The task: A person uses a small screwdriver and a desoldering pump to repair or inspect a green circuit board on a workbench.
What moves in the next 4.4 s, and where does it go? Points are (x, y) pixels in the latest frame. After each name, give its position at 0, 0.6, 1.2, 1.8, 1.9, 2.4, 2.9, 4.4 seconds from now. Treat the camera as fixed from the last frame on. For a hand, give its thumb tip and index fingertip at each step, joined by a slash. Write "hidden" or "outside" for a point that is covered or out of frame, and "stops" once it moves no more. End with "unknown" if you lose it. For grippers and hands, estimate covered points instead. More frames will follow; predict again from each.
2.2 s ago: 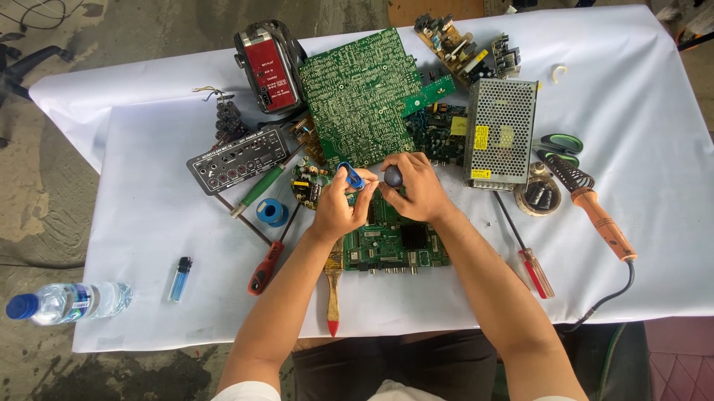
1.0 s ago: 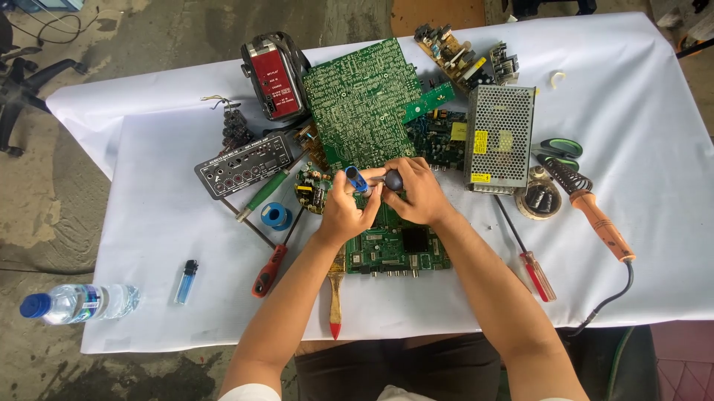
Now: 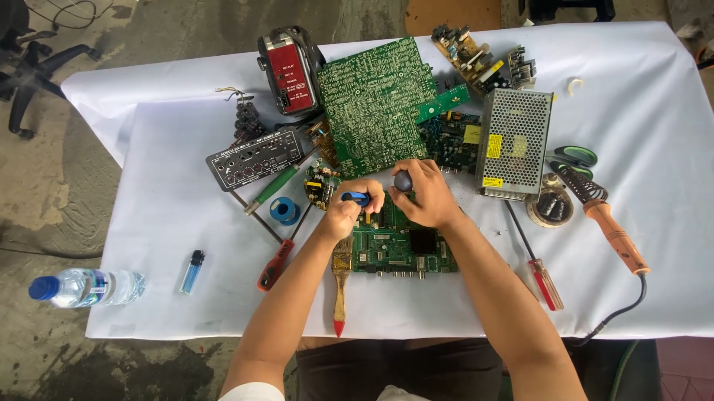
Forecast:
blue desoldering pump: (360, 199) (352, 183) (363, 184) (354, 178) (360, 182) (374, 181) (350, 169) (347, 170)
left hand: (349, 205)/(377, 212) (358, 183)/(370, 194) (372, 191)/(388, 183) (373, 181)/(373, 166) (382, 186)/(379, 173) (386, 184)/(396, 186) (362, 171)/(372, 183) (355, 173)/(367, 181)

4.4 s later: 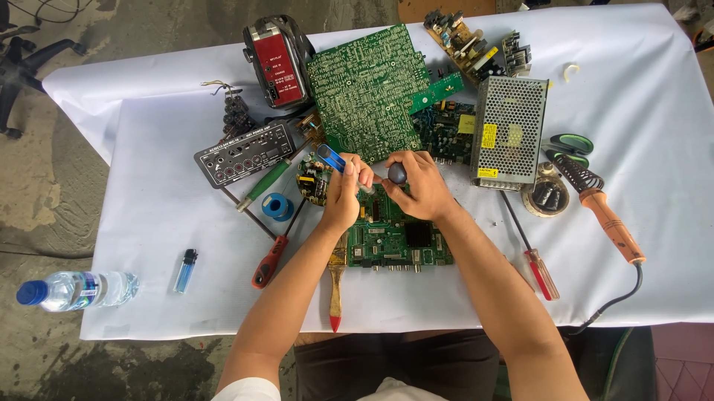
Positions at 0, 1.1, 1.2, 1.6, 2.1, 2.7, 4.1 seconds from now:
left hand: (347, 166)/(359, 174) (344, 167)/(354, 174) (349, 170)/(357, 175) (350, 174)/(357, 175) (350, 173)/(357, 160) (349, 173)/(363, 153) (303, 166)/(347, 186)

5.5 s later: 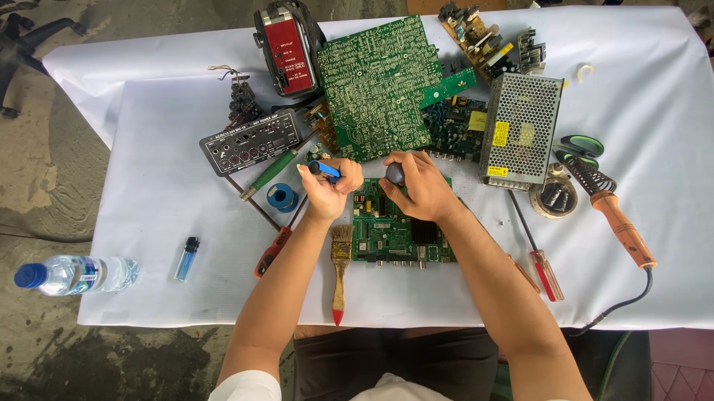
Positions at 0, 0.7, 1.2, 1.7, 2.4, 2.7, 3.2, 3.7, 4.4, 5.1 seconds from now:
blue desoldering pump: (330, 173) (357, 163) (360, 173) (353, 170) (351, 167) (355, 163) (338, 154) (339, 146) (342, 152) (331, 151)
left hand: (296, 165)/(338, 189) (346, 164)/(366, 184) (343, 169)/(367, 189) (349, 164)/(359, 187) (358, 173)/(370, 176) (364, 168)/(379, 170) (353, 155)/(366, 156) (350, 152)/(361, 162) (353, 154)/(362, 174) (336, 155)/(350, 147)

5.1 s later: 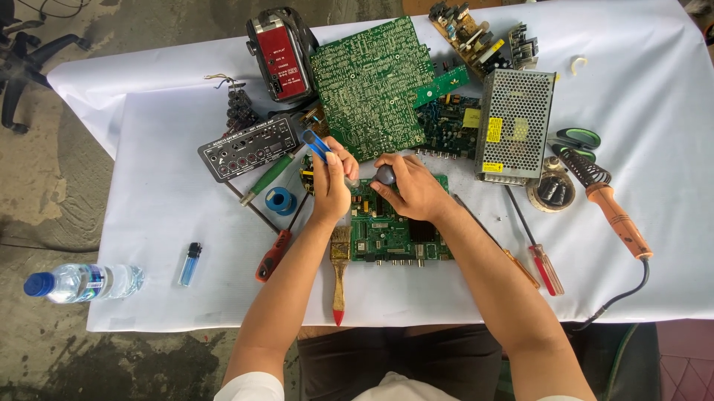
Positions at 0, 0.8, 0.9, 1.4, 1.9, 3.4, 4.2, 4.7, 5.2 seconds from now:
blue desoldering pump: (325, 153) (341, 155) (336, 156) (338, 155) (334, 159) (366, 167) (362, 165) (362, 166) (375, 169)
small screwdriver with dark gray handle: (385, 175) (389, 171) (390, 171) (394, 170) (401, 168) (416, 161) stops
left hand: (329, 156)/(344, 148) (345, 163)/(358, 151) (344, 164)/(355, 149) (348, 166)/(352, 148) (344, 164)/(342, 145) (384, 174)/(382, 152) (382, 173)/(379, 152) (384, 177)/(378, 155) (391, 180)/(391, 164)
right hand: (376, 181)/(378, 166) (381, 177)/(383, 150) (382, 176)/(385, 149) (382, 175)/(386, 159) (389, 173)/(391, 158) (404, 163)/(407, 150) (398, 169)/(404, 156) (403, 162)/(406, 152) (403, 162)/(405, 152)

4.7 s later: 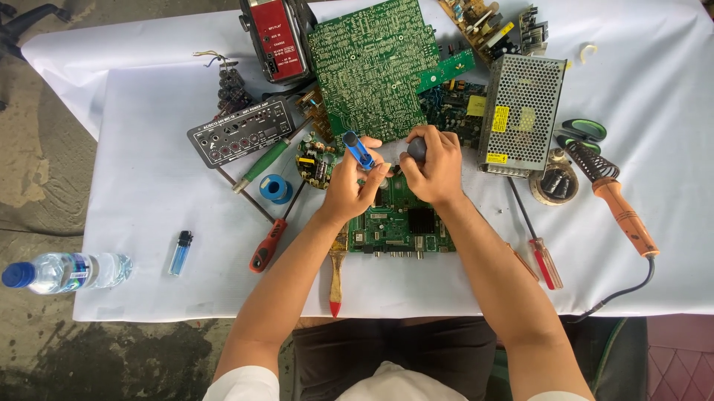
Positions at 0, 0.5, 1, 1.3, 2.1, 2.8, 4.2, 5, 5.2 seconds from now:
blue desoldering pump: (361, 155) (376, 159) (353, 170) (352, 172) (354, 169) (359, 163) (362, 173) (382, 176) (381, 175)
left hand: (384, 167)/(379, 144) (392, 171)/(392, 153) (329, 165)/(367, 150) (323, 162)/(370, 175) (357, 171)/(371, 180) (367, 164)/(375, 161) (333, 161)/(392, 184) (386, 166)/(411, 194) (395, 178)/(408, 193)

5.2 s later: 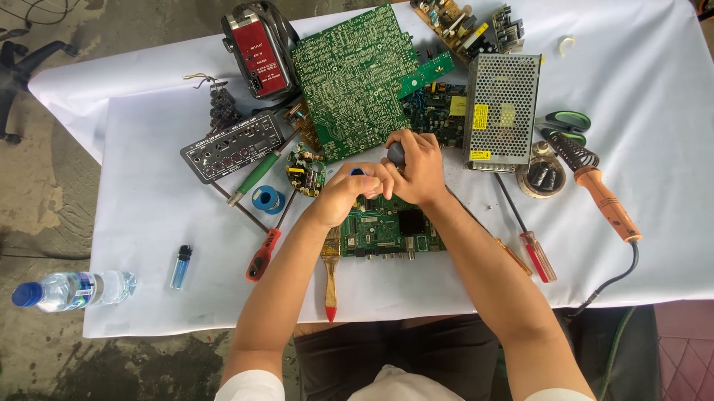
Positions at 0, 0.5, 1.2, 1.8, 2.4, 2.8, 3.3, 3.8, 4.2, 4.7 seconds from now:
blue desoldering pump: (361, 178) (344, 173) (354, 175) (357, 178) (327, 154) (361, 167) (373, 156) (386, 161) (399, 157) (401, 158)
left hand: (374, 180)/(390, 194) (352, 168)/(375, 149) (370, 173)/(348, 183) (364, 164)/(335, 173) (319, 148)/(338, 133) (383, 203)/(356, 133) (387, 178)/(391, 153) (393, 186)/(396, 160) (391, 185)/(392, 170) (391, 184)/(390, 170)
right hand: (384, 160)/(388, 147) (382, 159)/(385, 149) (384, 163)/(385, 151) (385, 164)/(386, 151) (397, 142)/(398, 144) (378, 157)/(364, 143) (405, 140)/(385, 131) (403, 150)/(369, 161) (430, 147)/(394, 137) (427, 149)/(395, 171)

